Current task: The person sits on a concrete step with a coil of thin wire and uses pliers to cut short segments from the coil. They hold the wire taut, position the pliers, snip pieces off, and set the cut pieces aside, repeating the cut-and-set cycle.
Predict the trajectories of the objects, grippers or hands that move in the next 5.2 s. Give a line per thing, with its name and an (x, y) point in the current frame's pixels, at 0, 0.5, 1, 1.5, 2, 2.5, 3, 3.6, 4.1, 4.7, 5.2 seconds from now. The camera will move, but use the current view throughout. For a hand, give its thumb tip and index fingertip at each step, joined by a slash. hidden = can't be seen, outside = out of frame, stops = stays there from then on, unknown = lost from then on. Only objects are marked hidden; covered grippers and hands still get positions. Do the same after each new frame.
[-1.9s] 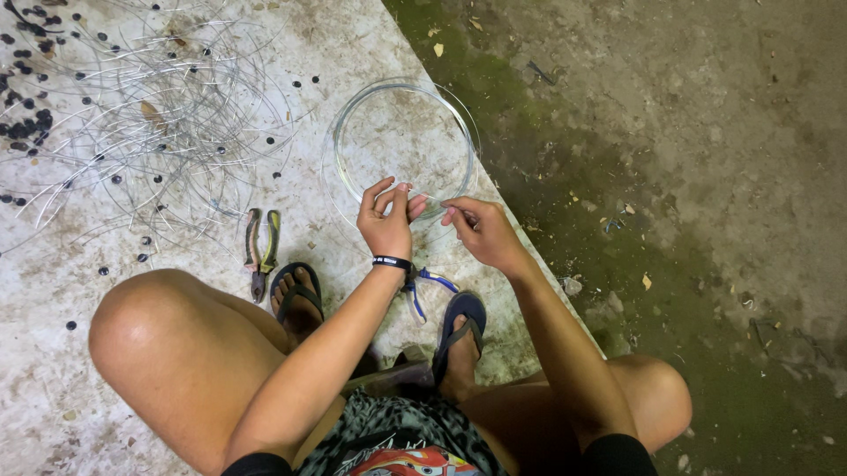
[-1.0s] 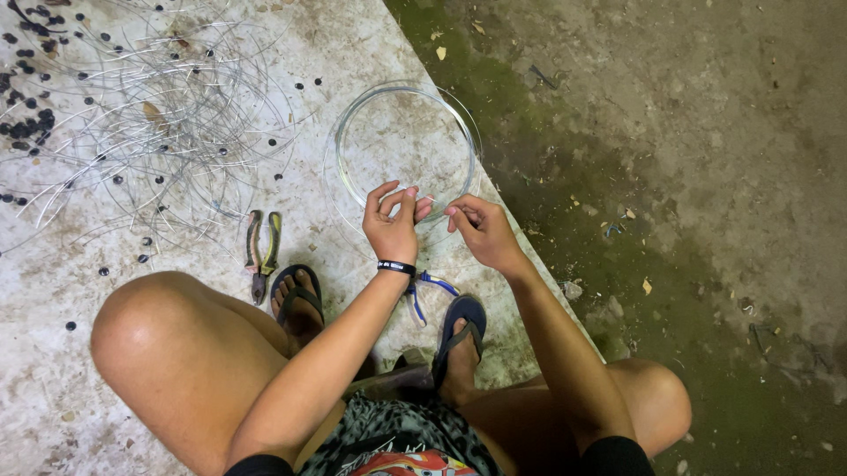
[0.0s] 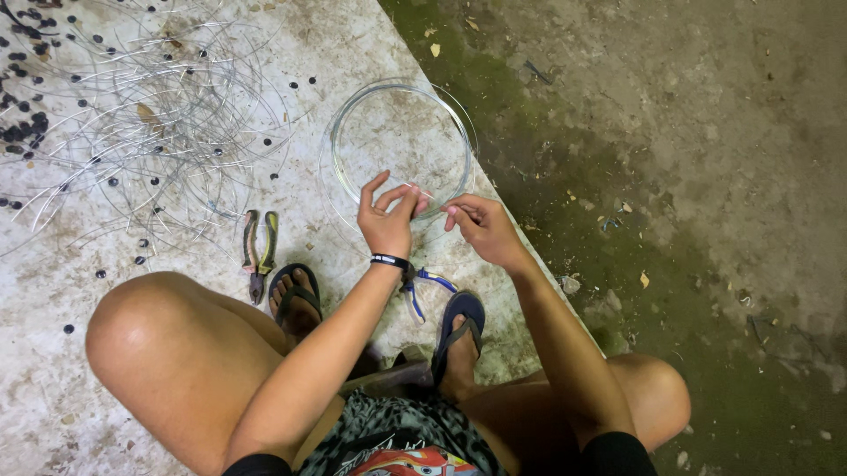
blue-handled pliers: (418, 283) (418, 283) (418, 283) (418, 283) (418, 283) (418, 285) (410, 289) (398, 306) stops
left hand: (413, 189)/(387, 171) (419, 195)/(407, 186) (406, 196)/(400, 192) (415, 210)/(410, 206) (405, 210)/(400, 207) (402, 209)/(396, 206) (400, 203)/(394, 200) (404, 198)/(398, 194) (415, 200)/(411, 195) (413, 196)/(409, 190) (429, 214)/(427, 207)
right hand: (451, 213)/(443, 214) (453, 212)/(447, 216) (451, 217)/(444, 220) (444, 224)/(439, 226) (448, 225)/(442, 224) (412, 308)/(446, 275) (409, 307)/(427, 280) (483, 227)/(472, 226) (449, 229)/(440, 232) stops

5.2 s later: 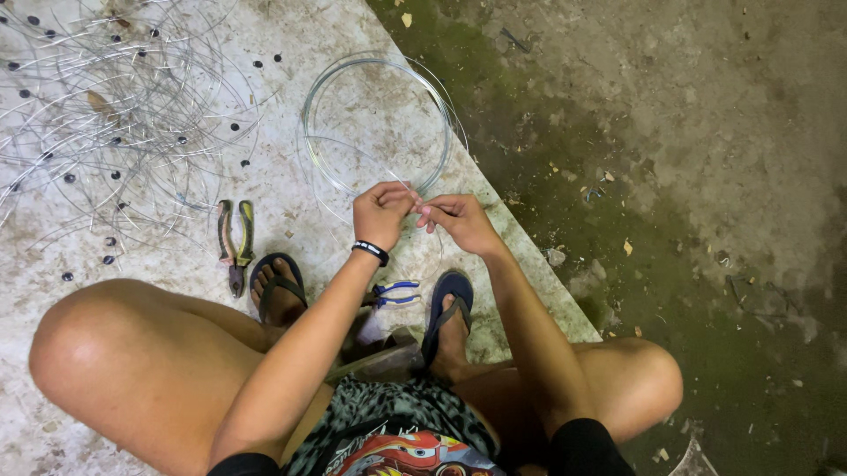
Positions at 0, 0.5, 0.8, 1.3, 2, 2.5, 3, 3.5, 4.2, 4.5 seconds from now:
blue-handled pliers: (388, 295) (388, 295) (388, 295) (388, 295) (388, 295) (388, 295) (388, 295) (388, 295) (386, 268) (403, 233)
left hand: (410, 196)/(407, 189) (385, 173)/(381, 167) (381, 170)/(378, 163) (379, 165)/(374, 158) (416, 200)/(408, 200) (413, 195)/(403, 196) (411, 211)/(404, 209) (397, 195)/(395, 195) stops
right hand: (426, 212)/(418, 212) (424, 221)/(415, 221) (422, 225)/(413, 225) (427, 223)/(420, 222) (427, 207)/(424, 214) (431, 201)/(428, 207) (422, 215)/(423, 219) (407, 262)/(407, 251) (390, 281)/(390, 270) (398, 254)/(394, 233)

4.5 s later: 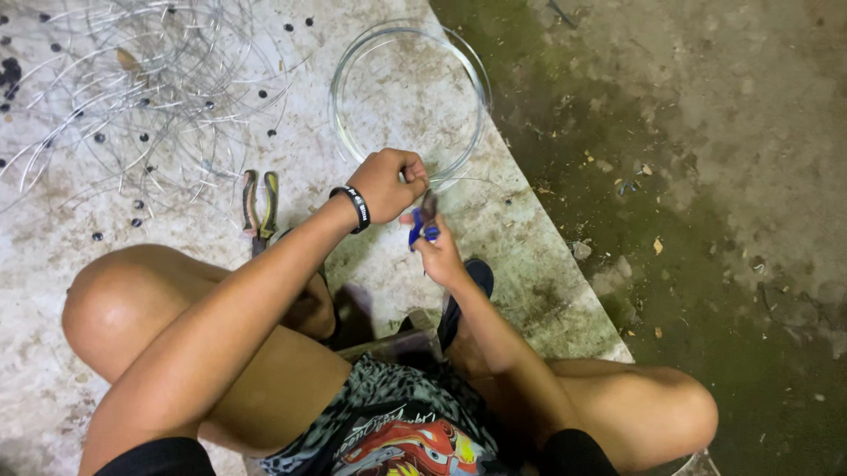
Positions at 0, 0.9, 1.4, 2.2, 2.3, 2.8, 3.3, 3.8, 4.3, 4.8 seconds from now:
blue-handled pliers: (425, 219) (434, 201) (439, 194) (444, 195) (444, 197) (443, 199) (441, 195) (437, 193) (423, 187) (409, 185)
short silver wire segment: hidden hidden hidden hidden hidden hidden hidden (407, 131) (413, 154) (409, 165)
left hand: (421, 186)/(419, 184) (422, 174)/(417, 174) (426, 180)/(421, 179) (430, 185)/(426, 183) (431, 184)/(426, 184) (432, 188)/(427, 188) (422, 189)/(420, 187) (404, 147)/(399, 136) (409, 169)/(420, 142) (414, 179)/(416, 169)
right hand: (418, 241)/(416, 219) (422, 209)/(424, 204) (424, 203)/(431, 208) (429, 201)/(445, 196) (429, 207)/(442, 189) (420, 200)/(420, 191) (417, 199)/(423, 203) (412, 198)/(424, 207) (410, 196)/(416, 196) (392, 200)/(402, 188)

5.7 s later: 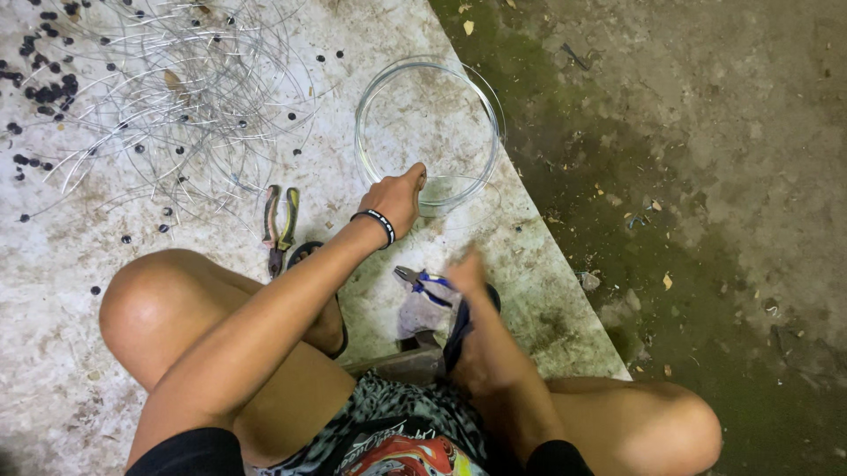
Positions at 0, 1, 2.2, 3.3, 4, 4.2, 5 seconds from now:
short silver wire segment: (423, 176) (315, 93) hidden hidden hidden hidden hidden
left hand: (419, 184)/(420, 179) (316, 115)/(322, 103) (435, 146)/(453, 157) (440, 160)/(447, 140) (442, 159)/(445, 147) (443, 163)/(447, 147) (441, 169)/(447, 146)
right hand: (449, 251)/(465, 239) (492, 200)/(484, 195) (433, 213)/(430, 204) (419, 221)/(413, 212) (431, 213)/(426, 200) (435, 210)/(430, 199) (440, 208)/(433, 197)

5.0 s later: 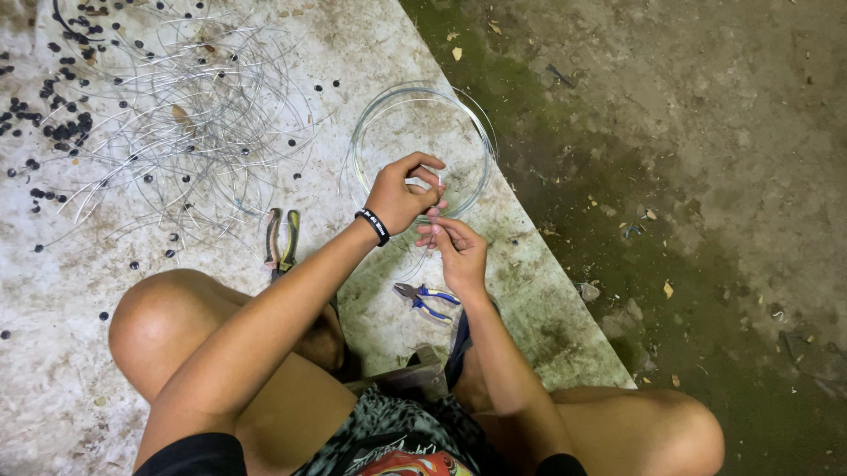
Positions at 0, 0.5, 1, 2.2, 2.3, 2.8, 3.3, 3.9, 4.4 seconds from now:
left hand: (435, 190)/(441, 167) (437, 193)/(446, 178) (441, 194)/(445, 181) (446, 249)/(443, 246) (443, 251)/(440, 248) (431, 242)/(429, 239) (440, 237)/(440, 234) (435, 254)/(434, 250) (429, 266)/(421, 256)
right hand: (436, 229)/(429, 218) (436, 228)/(428, 221) (435, 228)/(428, 225) (476, 216)/(470, 212) (487, 215)/(480, 210) (528, 215)/(523, 211) (543, 227)/(561, 225) (444, 257)/(444, 253) (438, 255)/(441, 253)

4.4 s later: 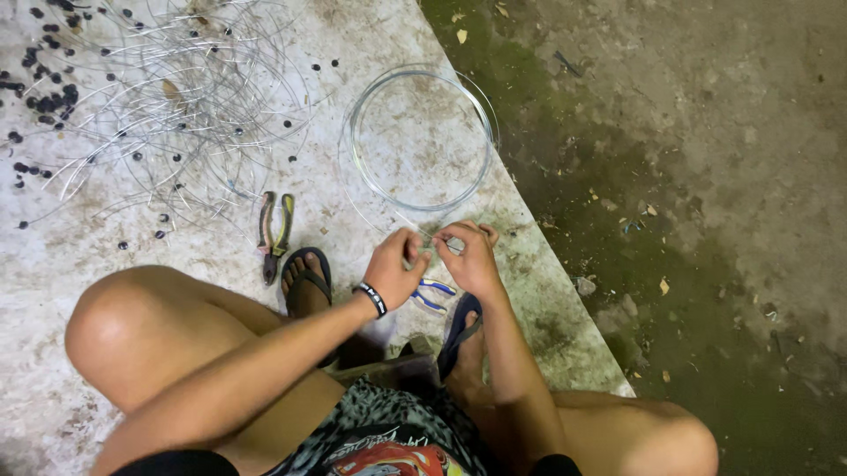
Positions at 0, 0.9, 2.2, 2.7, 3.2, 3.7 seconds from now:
blue-handled pliers: (426, 294) (426, 294) (417, 287) (423, 285) (491, 243) (481, 241)
left hand: (425, 255)/(417, 244) (393, 182)/(396, 182) (405, 177)/(406, 179) (418, 195)/(418, 196) (448, 229)/(449, 230) (451, 237)/(451, 239)
right hand: (434, 243)/(437, 241) (433, 241)/(434, 239) (421, 304)/(437, 264) (429, 297)/(436, 275) (503, 272)/(487, 252) (488, 264)/(476, 242)

